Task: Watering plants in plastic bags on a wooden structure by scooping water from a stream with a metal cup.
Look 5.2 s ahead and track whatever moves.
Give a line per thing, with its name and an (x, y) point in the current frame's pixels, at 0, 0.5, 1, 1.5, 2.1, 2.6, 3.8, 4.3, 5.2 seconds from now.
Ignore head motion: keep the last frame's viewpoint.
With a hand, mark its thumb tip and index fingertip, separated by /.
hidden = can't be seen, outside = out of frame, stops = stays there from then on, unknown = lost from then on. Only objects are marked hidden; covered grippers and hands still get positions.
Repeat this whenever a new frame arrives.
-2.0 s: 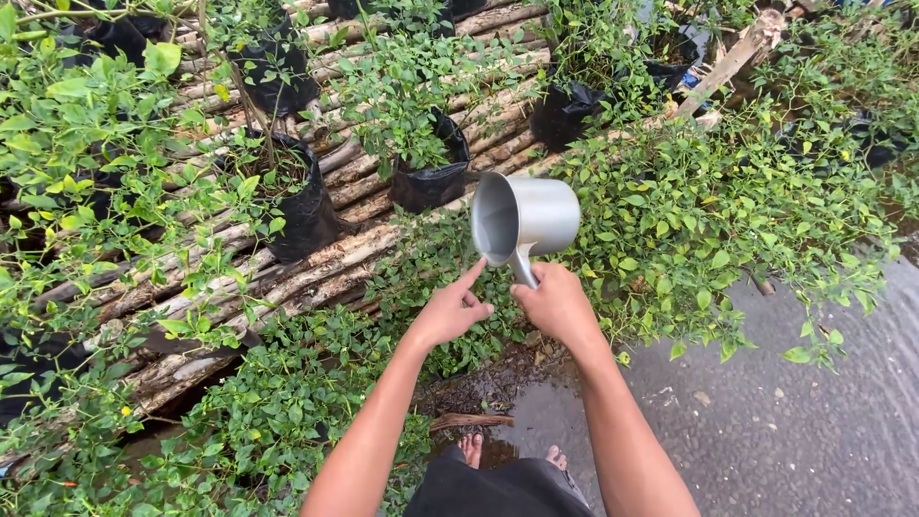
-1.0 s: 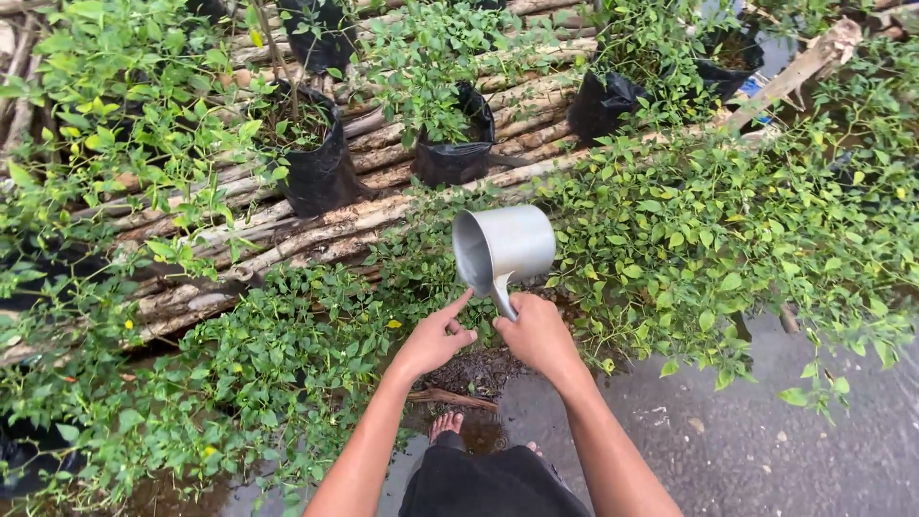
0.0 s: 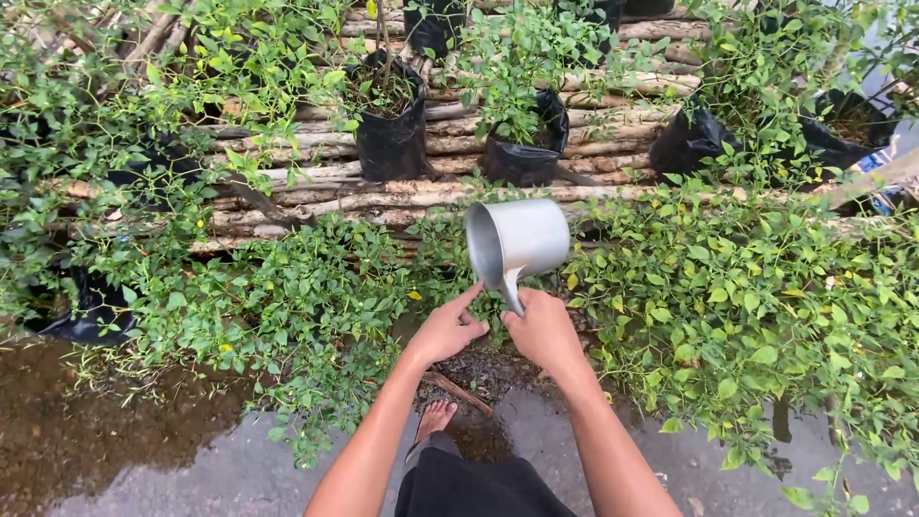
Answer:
metal cup with long handle: (517, 240) (508, 234) (529, 203) (526, 174) (517, 193) (538, 323) outside outside outside
left hand: (487, 326)/(479, 286) (477, 321)/(469, 280) (487, 289)/(485, 250) (478, 259)/(485, 225) (469, 275)/(484, 249) (488, 359)/(503, 329) outside outside outside
right hand: (508, 320)/(515, 328) (500, 316)/(508, 322) (512, 282)/(513, 288) (500, 259)/(501, 266) (492, 277)/(494, 284) (505, 364)/(502, 376) outside outside outside

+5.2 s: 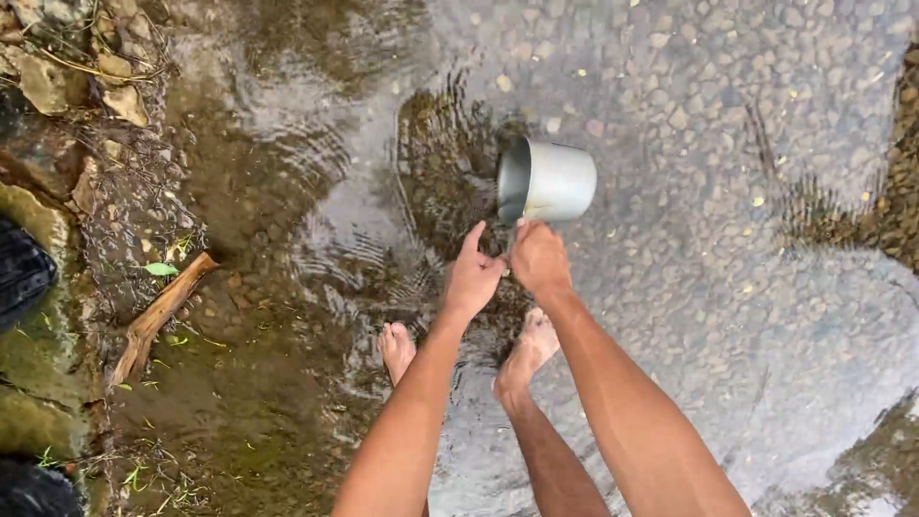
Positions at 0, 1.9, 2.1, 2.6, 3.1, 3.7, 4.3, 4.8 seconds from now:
metal cup with long handle: (546, 181) outside hidden outside hidden hidden hidden hidden
right hand: (523, 219)/(523, 244) outside outside outside unknown

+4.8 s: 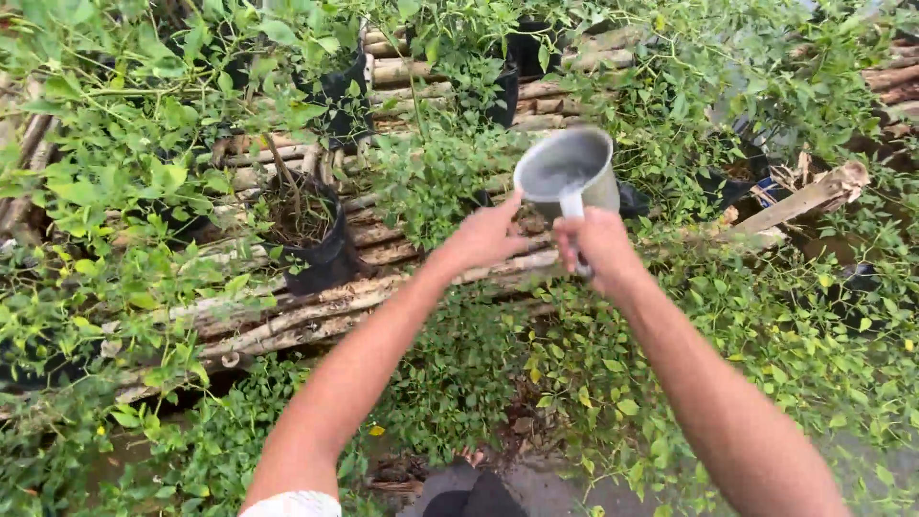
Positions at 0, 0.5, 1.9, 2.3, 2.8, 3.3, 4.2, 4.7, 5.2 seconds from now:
metal cup with long handle: (567, 172) (556, 86) (542, 32) (531, 30) (525, 20) (543, 21) (539, 20) (528, 8) (533, 6)
left hand: (532, 246)/(527, 195) (525, 160)/(514, 115) (512, 115)/(497, 65) (499, 112)/(486, 64) (495, 104)/(479, 58) (506, 106)/(495, 61) (510, 105)/(494, 71) (498, 103)/(484, 55) (500, 103)/(489, 54)
right hand: (560, 228)/(555, 234) (552, 122)/(546, 127) (529, 77)/(527, 82) (517, 74)/(515, 82) (510, 68)/(510, 76) (525, 70)/(521, 81) (526, 74)/(523, 88) (509, 62)/(512, 74) (516, 64)/(521, 75)

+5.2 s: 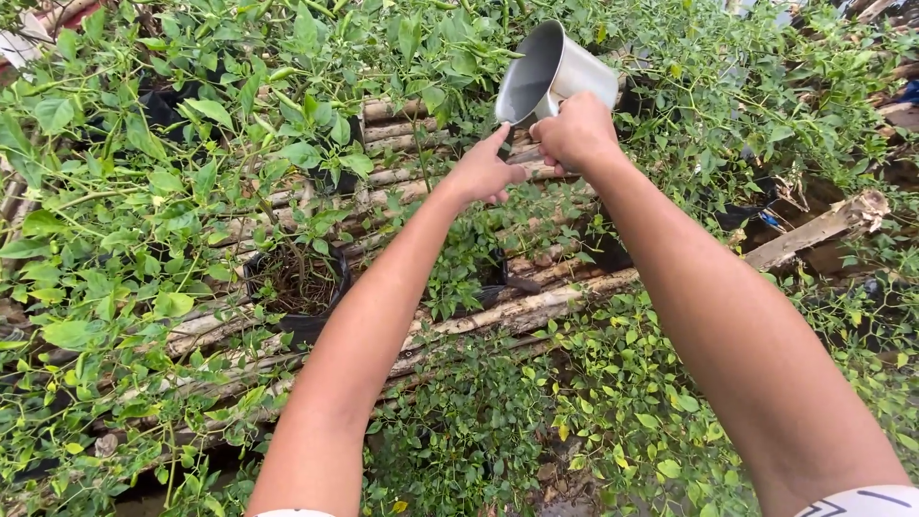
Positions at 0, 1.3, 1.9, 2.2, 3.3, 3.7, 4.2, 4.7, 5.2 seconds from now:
metal cup with long handle: (556, 76) (562, 71) (567, 68) (573, 68) (567, 56) (554, 54) (554, 56) (548, 54) (544, 51)

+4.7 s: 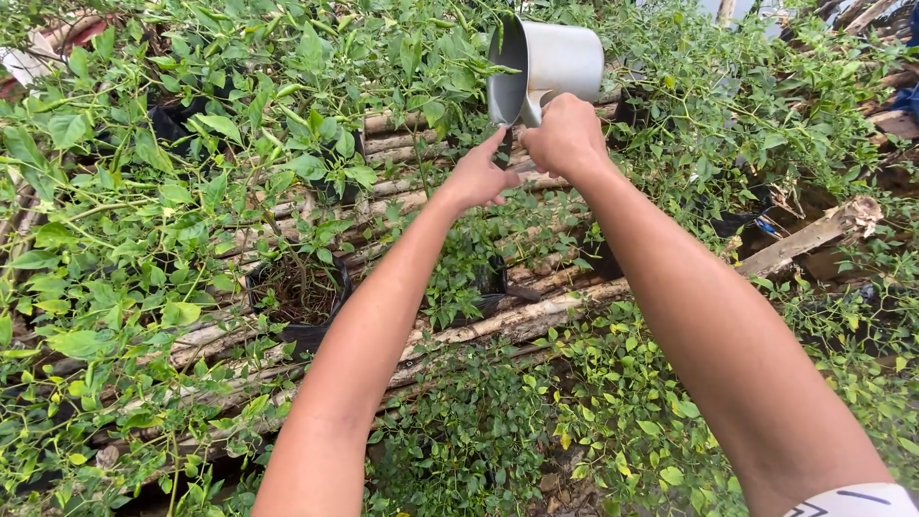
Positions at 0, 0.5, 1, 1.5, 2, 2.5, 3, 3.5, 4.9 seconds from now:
metal cup with long handle: (544, 68) (540, 65) (538, 60) (535, 62) (543, 104) (582, 430) outside outside outside
left hand: (519, 181)/(502, 126) (516, 181)/(499, 125) (516, 179)/(501, 135) (513, 185)/(499, 140) (529, 212)/(507, 173) outside/(563, 466) outside outside outside
right hand: (524, 136)/(537, 147) (523, 139)/(536, 148) (525, 141)/(531, 145) (523, 150)/(530, 154) (515, 199)/(522, 207) (577, 491)/(587, 515) outside outside outside

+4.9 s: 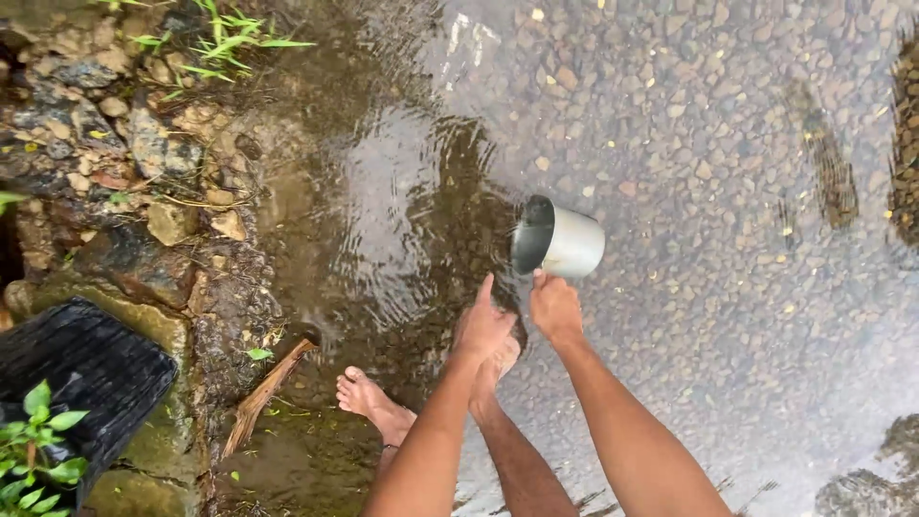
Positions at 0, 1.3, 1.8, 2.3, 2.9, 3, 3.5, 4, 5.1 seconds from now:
metal cup with long handle: (557, 240) hidden outside hidden hidden hidden hidden hidden hidden
left hand: (513, 317)/(489, 275) outside unknown

